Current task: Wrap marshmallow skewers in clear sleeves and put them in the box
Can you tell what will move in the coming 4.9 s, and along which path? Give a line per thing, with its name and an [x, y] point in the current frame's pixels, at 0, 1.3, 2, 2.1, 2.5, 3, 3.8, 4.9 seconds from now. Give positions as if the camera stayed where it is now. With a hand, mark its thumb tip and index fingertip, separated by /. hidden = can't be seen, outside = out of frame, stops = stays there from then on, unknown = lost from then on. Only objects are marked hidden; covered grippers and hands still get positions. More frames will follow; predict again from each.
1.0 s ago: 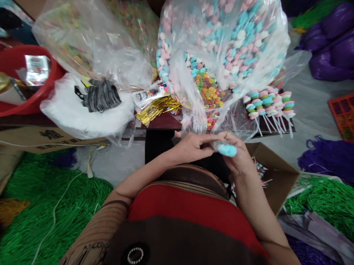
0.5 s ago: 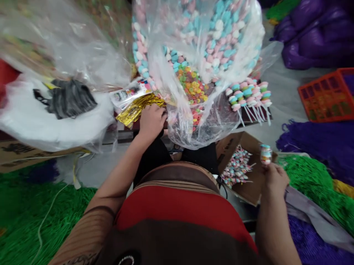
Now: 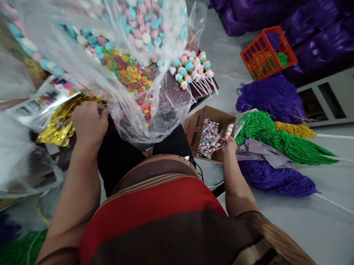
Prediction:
clear sleeve with printed label: hidden [121, 113] [132, 117] [138, 118] [140, 117] [128, 110] [122, 115] [139, 122]
pastel marshmallow skewer: [180, 79] [180, 79] [180, 79] [180, 79] [180, 79] [180, 81] [170, 102] [156, 119]
left hand: [107, 114]/[103, 114] [122, 119]/[116, 105] [130, 120]/[129, 131] [135, 123]/[135, 127] [129, 116]/[131, 126] [110, 113]/[118, 120] [108, 115]/[119, 117] [125, 119]/[128, 124]

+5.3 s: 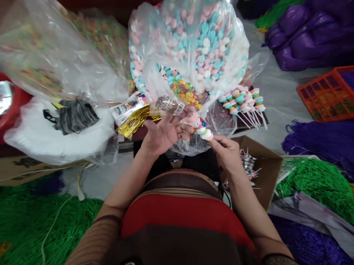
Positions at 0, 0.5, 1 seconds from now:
clear sleeve with printed label: [181, 114] [179, 113] [167, 120]
pastel marshmallow skewer: [201, 130] [192, 134] [184, 136]
left hand: [161, 112]/[182, 114] [192, 125]/[190, 123] [172, 109]/[183, 116]
right hand: [207, 139]/[206, 137] [199, 143]/[196, 144] [196, 145]/[191, 150]

